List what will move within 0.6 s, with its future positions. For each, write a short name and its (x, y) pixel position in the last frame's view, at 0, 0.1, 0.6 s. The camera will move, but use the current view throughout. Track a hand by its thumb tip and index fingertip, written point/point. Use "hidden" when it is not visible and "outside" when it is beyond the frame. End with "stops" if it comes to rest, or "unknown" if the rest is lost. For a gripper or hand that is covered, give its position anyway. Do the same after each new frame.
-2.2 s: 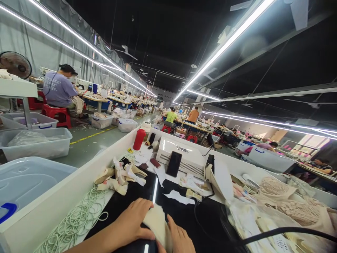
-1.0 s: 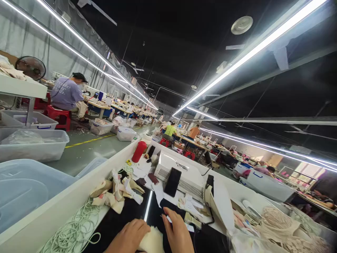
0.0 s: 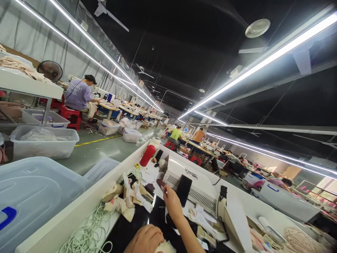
left hand: outside/(162, 244) outside/(161, 244) (153, 247)/(161, 244)
right hand: (161, 190)/(162, 190) (165, 186)/(166, 184) (170, 186)/(170, 189)

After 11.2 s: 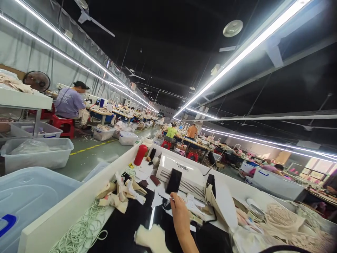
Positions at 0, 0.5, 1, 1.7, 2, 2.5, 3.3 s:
cream fabric piece stack: (152, 239) (152, 239) (152, 239) (152, 239) (158, 252) (156, 249) (157, 248)
white paper template with writing: hidden hidden outside (165, 232) (156, 236) stops
right hand: (171, 197)/(169, 199) (175, 195)/(175, 198) (167, 203)/(165, 210) (171, 229)/(172, 241) (163, 234)/(164, 245) (159, 238)/(162, 236) (156, 239)/(160, 244)

